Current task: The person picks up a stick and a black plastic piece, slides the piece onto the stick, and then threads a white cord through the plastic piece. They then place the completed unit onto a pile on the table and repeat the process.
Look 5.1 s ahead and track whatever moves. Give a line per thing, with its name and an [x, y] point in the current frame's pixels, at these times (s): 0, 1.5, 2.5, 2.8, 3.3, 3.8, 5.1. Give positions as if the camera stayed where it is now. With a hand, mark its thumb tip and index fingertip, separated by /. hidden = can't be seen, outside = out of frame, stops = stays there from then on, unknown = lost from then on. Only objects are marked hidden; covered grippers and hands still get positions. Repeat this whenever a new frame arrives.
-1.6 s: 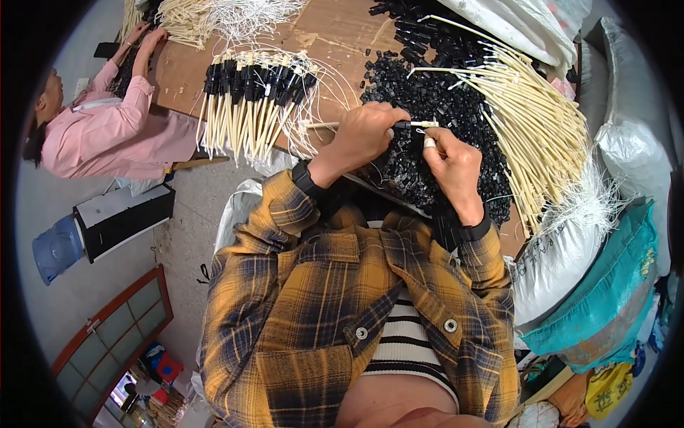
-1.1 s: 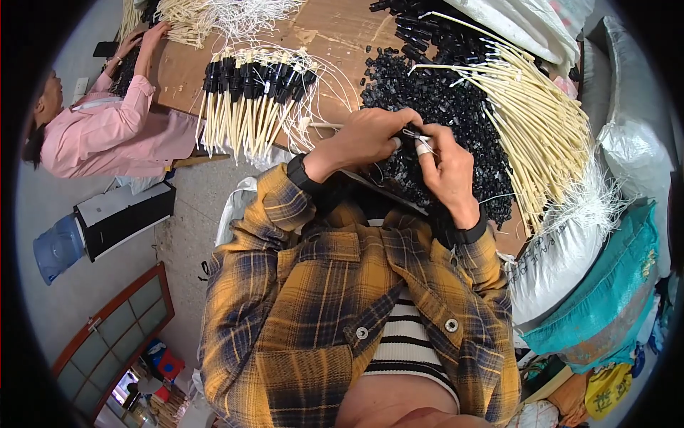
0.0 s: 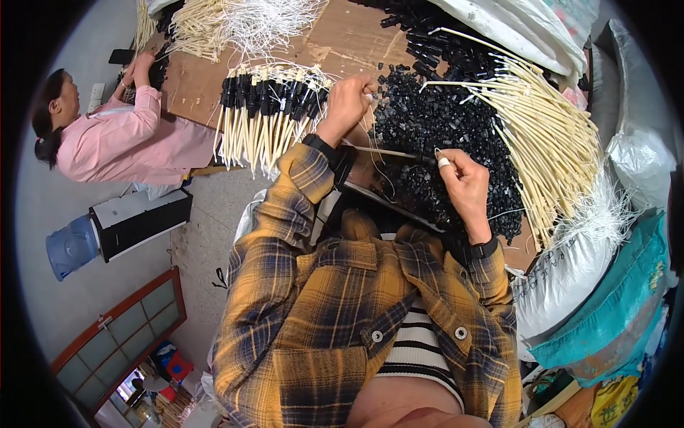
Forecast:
cream stick with black sleeve and white cord: [404, 155] [406, 138] [388, 129] hidden hidden hidden hidden
cream stick with white cord: hidden hidden hidden hidden [488, 90] [473, 89] [393, 132]
black plastic sleeve: hidden hidden hidden hidden [428, 58] hidden [412, 126]
left hand: [365, 94]/[369, 86] [417, 139]/[419, 137] [377, 127]/[378, 127] [300, 92]/[292, 71] [415, 76]/[432, 67] [386, 94]/[384, 82] [416, 144]/[416, 133]
right hand: [441, 160]/[439, 156] [429, 159]/[437, 152] [435, 144]/[439, 131] [427, 147]/[431, 129] [499, 94]/[497, 87] [492, 113]/[490, 105] [473, 164]/[474, 165]

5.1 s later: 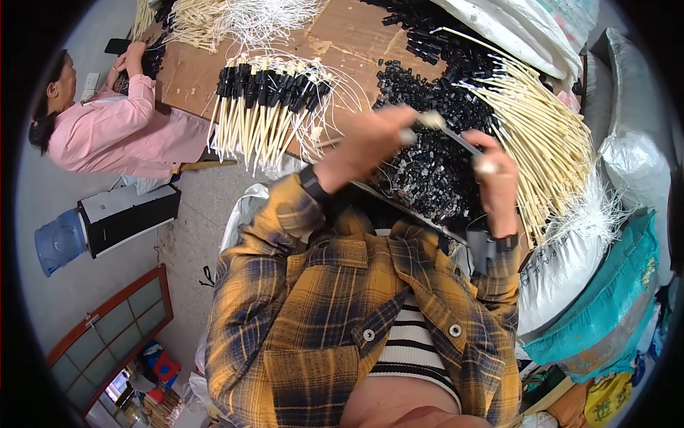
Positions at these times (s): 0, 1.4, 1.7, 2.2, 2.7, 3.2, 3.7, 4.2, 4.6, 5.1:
cream stick with white cord: [390, 127] [390, 141] [398, 164] [404, 156] [400, 155] [413, 148] [402, 127] [396, 141] [293, 105] hidden
black plastic sleeve: [408, 122] hidden [415, 164] [430, 157] [426, 150] [422, 142] [418, 134] [425, 148] [319, 93] hidden
left hand: [412, 140]/[412, 129] [413, 146]/[418, 142] [391, 121]/[399, 113] [364, 79]/[372, 71] [434, 152]/[445, 148] [421, 140]/[429, 133] [419, 130]/[427, 122] [410, 148]/[423, 142] [316, 94]/[322, 88] [406, 59]/[414, 50]
right hand: [469, 160]/[470, 161] [426, 153]/[425, 144] [430, 158]/[425, 153] [444, 155]/[441, 154] [438, 152]/[433, 147] [434, 146]/[436, 143] [436, 147]/[442, 143] [432, 156]/[430, 148] [444, 131]/[447, 118] [493, 128]/[497, 123]

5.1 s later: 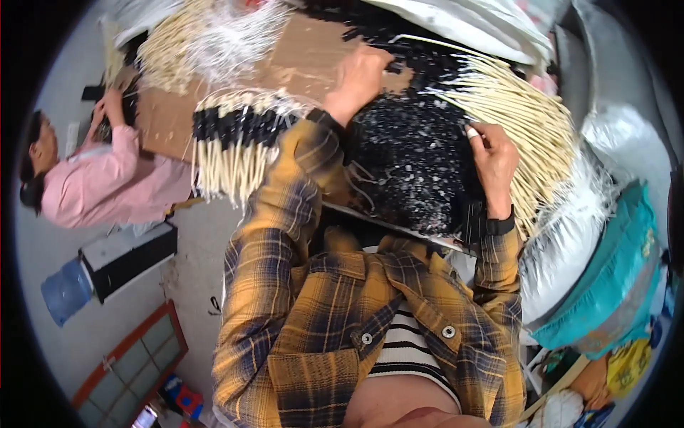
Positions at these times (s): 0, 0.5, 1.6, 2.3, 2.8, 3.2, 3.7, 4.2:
cream stick with white cord: hidden [478, 133] [344, 134] [362, 150] [370, 159] [373, 157] [376, 168] [386, 162]
black plastic sleeve: hidden [383, 86] [362, 125] [390, 148] [399, 153] [389, 158] [400, 159] [409, 161]
left hand: [377, 71]/[383, 61] [372, 98]/[376, 79] [367, 134]/[368, 123] [377, 150]/[394, 140] [386, 173]/[407, 155] [397, 164]/[399, 150] [392, 165]/[397, 163] [337, 96]/[345, 86]
right hand: [471, 130]/[475, 124] [484, 141]/[486, 133] [494, 179]/[493, 177] [418, 158]/[417, 151] [407, 168]/[406, 160] [408, 162]/[406, 156] [403, 168]/[399, 162] [423, 154]/[420, 153]

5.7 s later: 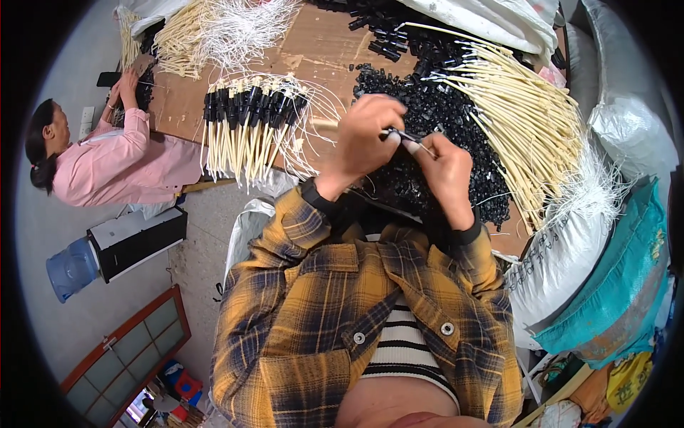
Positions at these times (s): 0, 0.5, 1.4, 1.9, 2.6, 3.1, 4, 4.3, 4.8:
cream stick with white cord: [465, 36] [465, 36] [465, 36] [475, 37] [450, 101] [408, 157] [393, 149] [348, 159] [385, 136]
black plastic sleeve: hidden hidden hidden [381, 63] [373, 87] [379, 104] [391, 148] [367, 156] [391, 135]
left hand: [394, 127]/[404, 115] [381, 147]/[399, 129] [271, 93]/[261, 70] [370, 65]/[377, 52] [373, 99]/[384, 82] [411, 170]/[433, 159] [388, 160]/[410, 141] [370, 168]/[381, 145] [396, 147]/[401, 139]
right hand: [417, 145]/[419, 136] [425, 155]/[409, 137] [401, 139]/[402, 123] [499, 76]/[498, 63] [467, 135]/[463, 114] [435, 158]/[443, 119] [628, 314]/[643, 244] [398, 166]/[395, 137] [410, 163]/[415, 153]

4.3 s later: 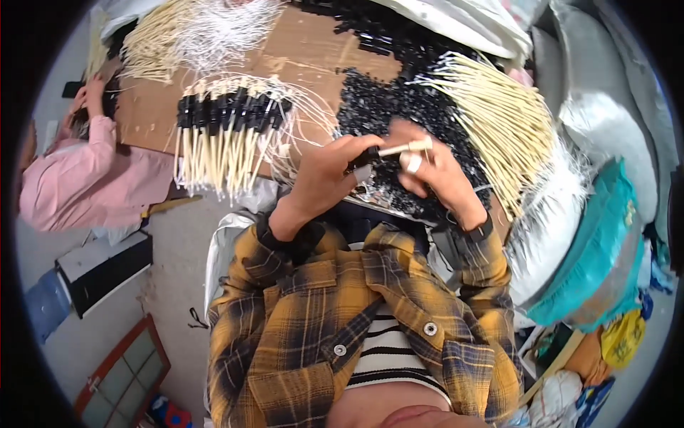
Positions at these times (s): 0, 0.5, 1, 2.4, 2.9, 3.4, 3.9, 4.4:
cream stick with white cord: [358, 159] [380, 136] [378, 138] [390, 146] [389, 154] [402, 147] stops
black plastic sleeve: [364, 157] [378, 137] [382, 140] [385, 149] [396, 152] [405, 155] hidden hidden
left hand: [367, 170]/[379, 145] [385, 148]/[388, 140] [380, 153]/[387, 142] [390, 155]/[396, 142] [388, 152]/[393, 149] [323, 72]/[323, 62] [401, 133]/[416, 115] [399, 138]/[405, 118]
right hand: [400, 165]/[388, 137] [400, 163]/[405, 152] [406, 163]/[406, 154] [403, 155]/[401, 145] [395, 161]/[393, 156] [417, 150]/[413, 149] [401, 141]/[398, 142] [405, 141]/[403, 141]

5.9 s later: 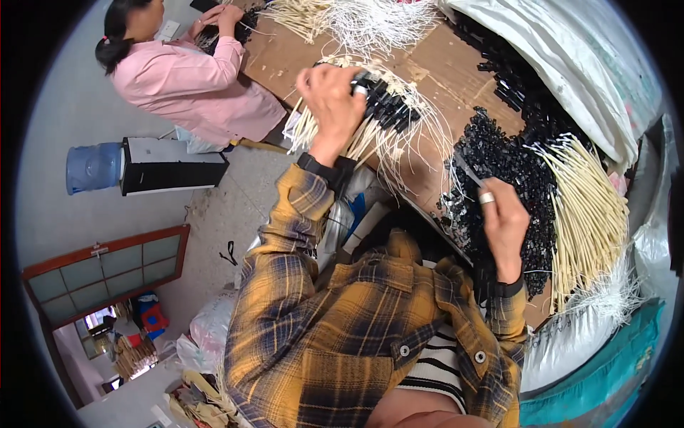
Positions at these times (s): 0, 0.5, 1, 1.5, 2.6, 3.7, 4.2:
cream stick with white cord: hidden hidden [558, 204] [519, 189] [466, 179] [460, 183] [464, 205]
black plastic sleeve: hidden hidden [481, 116] [476, 143] [482, 178] [479, 194] [482, 211]
left hand: [355, 89]/[358, 71] [501, 103]/[508, 94] [477, 119]/[489, 115] [479, 149]/[490, 146] [486, 191]/[492, 184] [479, 199]/[491, 194] [441, 141]/[457, 127]
right hand: [490, 190]/[491, 179] [543, 224]/[547, 222] [571, 217]/[576, 213] [534, 227]/[539, 216] [479, 211]/[487, 200] [492, 207]/[494, 198] [495, 216]/[492, 212]

